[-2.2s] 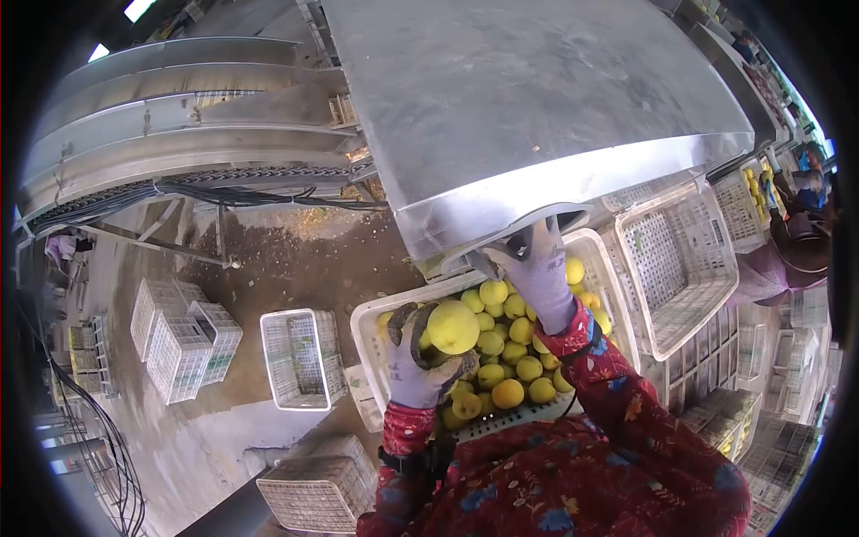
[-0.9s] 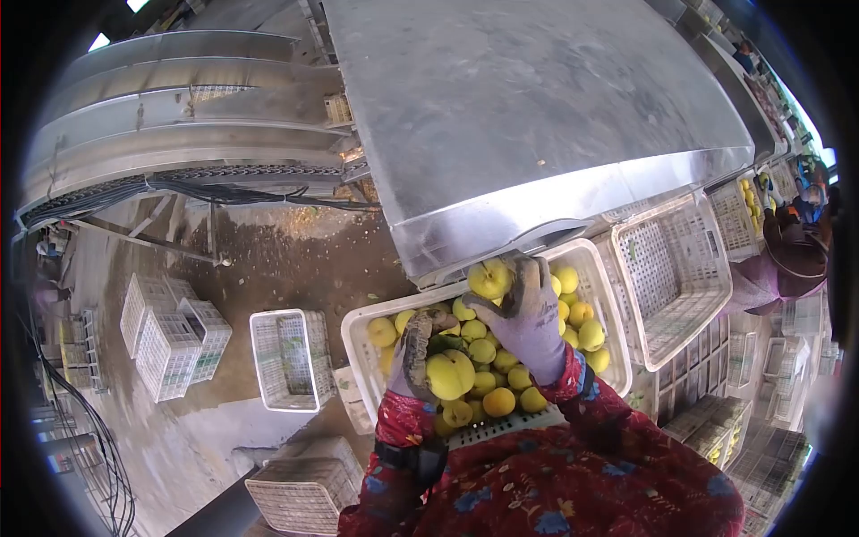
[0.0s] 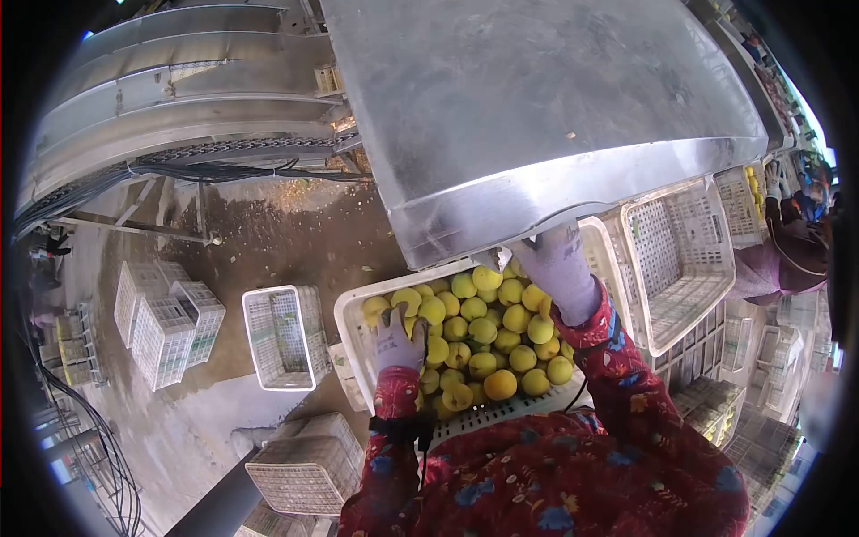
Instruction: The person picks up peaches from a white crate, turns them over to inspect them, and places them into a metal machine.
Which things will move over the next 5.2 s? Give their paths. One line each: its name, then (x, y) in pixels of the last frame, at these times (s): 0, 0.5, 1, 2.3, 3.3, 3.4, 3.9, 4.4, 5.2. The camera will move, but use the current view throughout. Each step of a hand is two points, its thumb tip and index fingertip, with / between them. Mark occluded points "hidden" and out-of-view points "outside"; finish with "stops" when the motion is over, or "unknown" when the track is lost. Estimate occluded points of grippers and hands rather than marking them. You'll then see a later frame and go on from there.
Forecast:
yellow-green peach: (431, 310) (433, 310) (449, 322) (446, 312) hidden hidden hidden hidden hidden
yellow peach: hidden hidden hidden hidden (426, 339) (431, 339) (442, 326) (492, 270) hidden
yellow-green peach: hidden hidden hidden hidden (472, 331) (470, 335) (497, 240) hidden hidden
orange peach: (499, 385) (499, 385) (499, 385) (499, 385) (499, 385) (499, 385) (499, 385) (499, 385) (443, 368)
left hand: (420, 323)/(401, 303) (447, 329)/(426, 294) (465, 344)/(428, 297) (468, 332)/(432, 295) (436, 350)/(420, 321) (438, 352)/(425, 322) (433, 339)/(438, 305) (428, 317)/(464, 309) (445, 385)/(432, 351)
right hand: (499, 241)/(516, 206) (472, 299)/(495, 266) (500, 327)/(530, 272) (477, 341)/(483, 298) (476, 347)/(473, 313) (476, 355)/(471, 313) (491, 262)/(518, 215) (487, 303)/(518, 253) (471, 315)/(468, 300)

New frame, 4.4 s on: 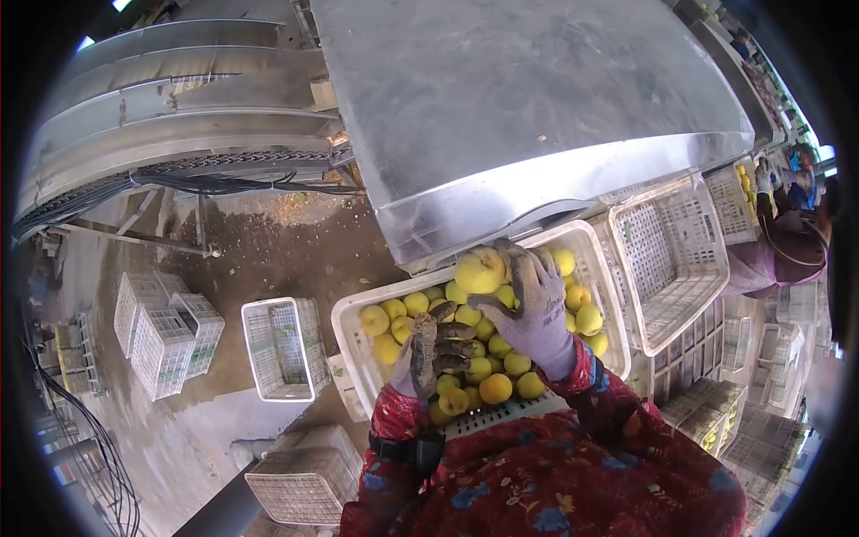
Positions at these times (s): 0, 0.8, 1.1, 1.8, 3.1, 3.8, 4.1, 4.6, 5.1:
orange peach: (495, 388) (437, 371) (414, 342) (433, 338) hidden hidden hidden hidden hidden
yellow-green peach: hidden hidden (471, 315) (483, 335) hidden hidden hidden hidden hidden
yellow peach: hidden hidden hidden hidden hidden (429, 335) (432, 328) (464, 303) hidden
yellow-green peach: hidden hidden hidden hidden hidden (466, 324) (491, 255) hidden hidden
left hand: (419, 317)/(455, 312) (439, 387)/(426, 355) (405, 355)/(411, 334) (412, 356)/(428, 319) (482, 391)/(486, 360) (443, 354)/(420, 321) (429, 348)/(411, 309) (455, 328)/(433, 291) (436, 421)/(444, 389)
right hand: (476, 303)/(503, 253) (465, 321)/(462, 306) (479, 329)/(472, 308) (494, 364)/(500, 305) (475, 302)/(488, 276) (475, 351)/(477, 305) (494, 280)/(513, 239) (468, 331)/(482, 278) (528, 295)/(531, 257)

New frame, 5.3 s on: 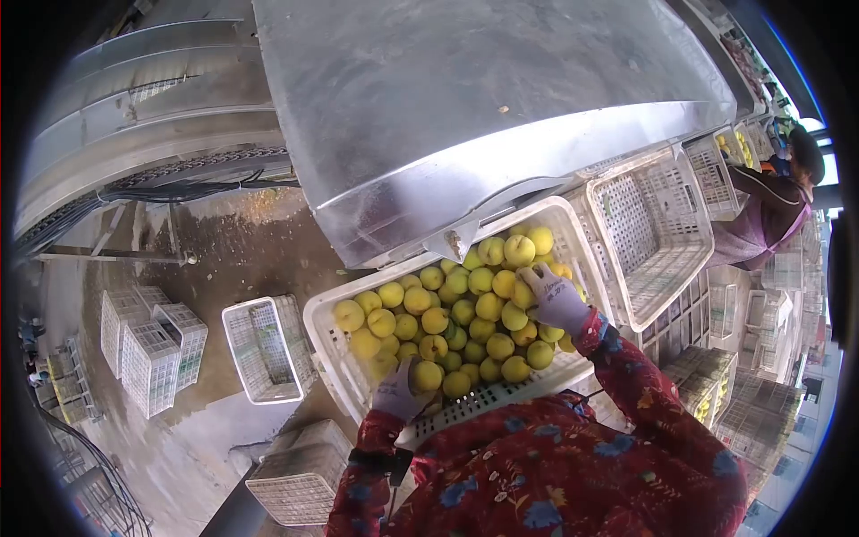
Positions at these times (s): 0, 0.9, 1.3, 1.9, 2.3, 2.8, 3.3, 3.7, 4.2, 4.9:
yellow peach: (425, 377) (418, 319) (452, 273) hidden hidden hidden hidden hidden hidden hidden
golden peach: hidden hidden hidden hidden (443, 330) (403, 327) (452, 296) hidden hidden hidden
yellow-green peach: (514, 315) hidden hidden (513, 313) (483, 322) hidden hidden hidden hidden hidden
left hand: (431, 393)/(421, 356) (415, 349)/(387, 300) (434, 320)/(407, 275) (449, 362)/(442, 328) (443, 351)/(424, 312) (419, 354)/(377, 307) (460, 321)/(422, 270) (419, 340)/(407, 312) (418, 330)/(399, 306) (409, 337)/(382, 289)
right hand: (529, 313)/(521, 276) (448, 231)/(465, 183) (452, 307)/(469, 250) (509, 333)/(521, 302) (480, 355)/(493, 293) (437, 234)/(465, 182) (450, 323)/(473, 265) (494, 236)/(511, 206) (490, 313)/(499, 264) (435, 239)/(458, 203)

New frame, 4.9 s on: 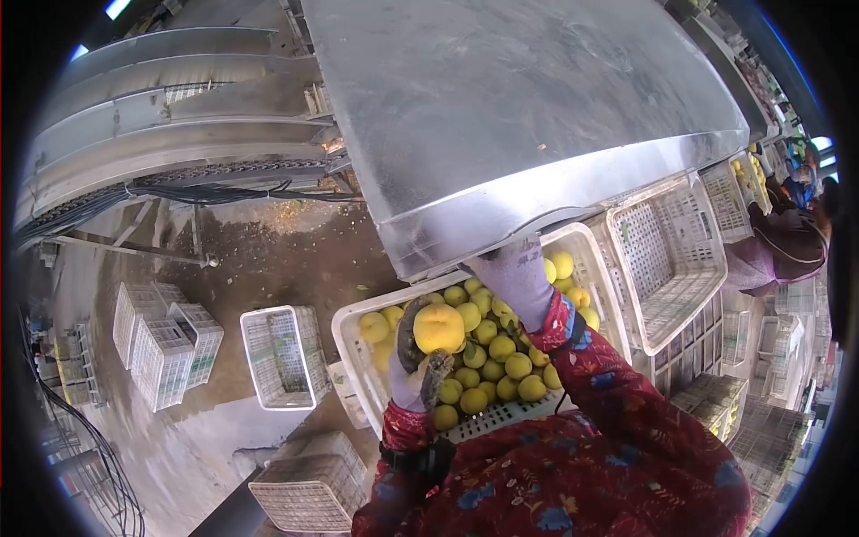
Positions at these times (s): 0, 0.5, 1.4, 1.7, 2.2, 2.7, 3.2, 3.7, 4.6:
orange-yellow peach: (439, 329) (482, 277) hidden hidden hidden hidden hidden hidden hidden
golden peach: hidden hidden (451, 357) (446, 342) (449, 326) hidden hidden hidden hidden
yellow-green peach: hidden hidden hidden hidden hidden hidden (451, 354) (445, 337) (477, 310)
creased yellow peach: hidden hidden hidden hidden hidden (464, 314) (464, 317) (492, 323) hidden
left hand: (441, 348)/(416, 303) (429, 340)/(430, 296) (446, 358)/(439, 337) (443, 362)/(424, 321) (446, 354)/(420, 311) (455, 360)/(437, 332) (460, 360)/(437, 344) (436, 356)/(423, 321) (484, 342)/(447, 298)
right hand: (468, 259)/(490, 226) (474, 308)/(498, 257) (489, 338)/(494, 294) (495, 357)/(510, 303) (470, 355)/(478, 292) (478, 258)/(497, 226) (468, 335)/(464, 297) (492, 355)/(504, 297) (477, 338)/(494, 286)

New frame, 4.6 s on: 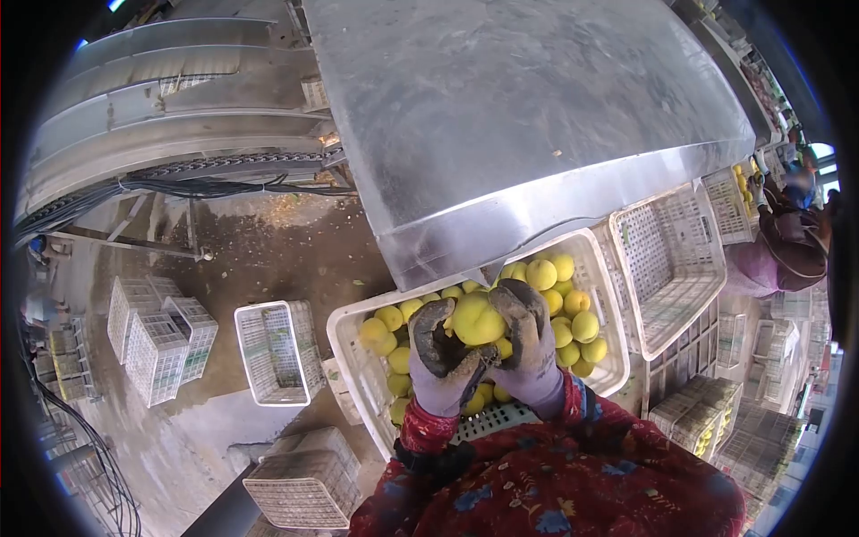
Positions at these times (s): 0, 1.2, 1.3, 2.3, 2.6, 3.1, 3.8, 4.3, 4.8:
yellow-green peach: hidden (425, 339) (421, 336) (442, 330) (479, 296) hidden hidden hidden hidden
yellow peach: (373, 332) (373, 332) (373, 332) (373, 332) (373, 332) (390, 336) (425, 345) (428, 348) (484, 273)
left hand: (484, 351)/(447, 304) (435, 353)/(413, 326) (433, 346)/(407, 323) (435, 352)/(429, 302) (451, 337)/(447, 300) (393, 333)/(383, 313) (421, 359)/(408, 328) (448, 371)/(411, 313) (438, 346)/(407, 302)
right hand: (478, 347)/(497, 295) (455, 355)/(452, 323) (459, 357)/(453, 322) (483, 300)/(525, 238) (466, 328)/(502, 269) (451, 342)/(450, 318) (488, 366)/(490, 325) (470, 252)/(511, 206) (473, 300)/(504, 246)

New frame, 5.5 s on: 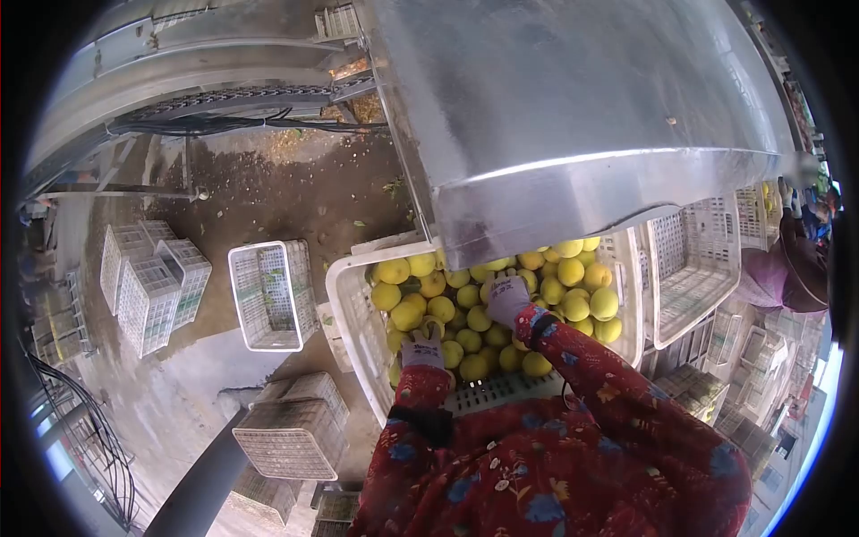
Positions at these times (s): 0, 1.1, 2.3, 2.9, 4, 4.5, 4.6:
yellow-green peach: (429, 330) (470, 320) hidden hidden hidden hidden hidden
yellow-green peach: hidden hidden (477, 361) (446, 333) (515, 320) (547, 314) (545, 325)
yellow peach: hidden hidden (558, 244) (539, 261) hidden hidden hidden
left hand: (440, 363)/(433, 330) (485, 358)/(438, 304) (476, 369)/(476, 342) (439, 361)/(437, 291) (508, 345)/(486, 299) (506, 356)/(518, 305) (493, 364)/(511, 311)
right hand: (488, 310)/(494, 283) (532, 220)/(577, 175) (554, 266)/(568, 226) (529, 302)/(571, 235) (511, 356)/(552, 299) (533, 354)/(570, 287) (529, 353)/(579, 296)

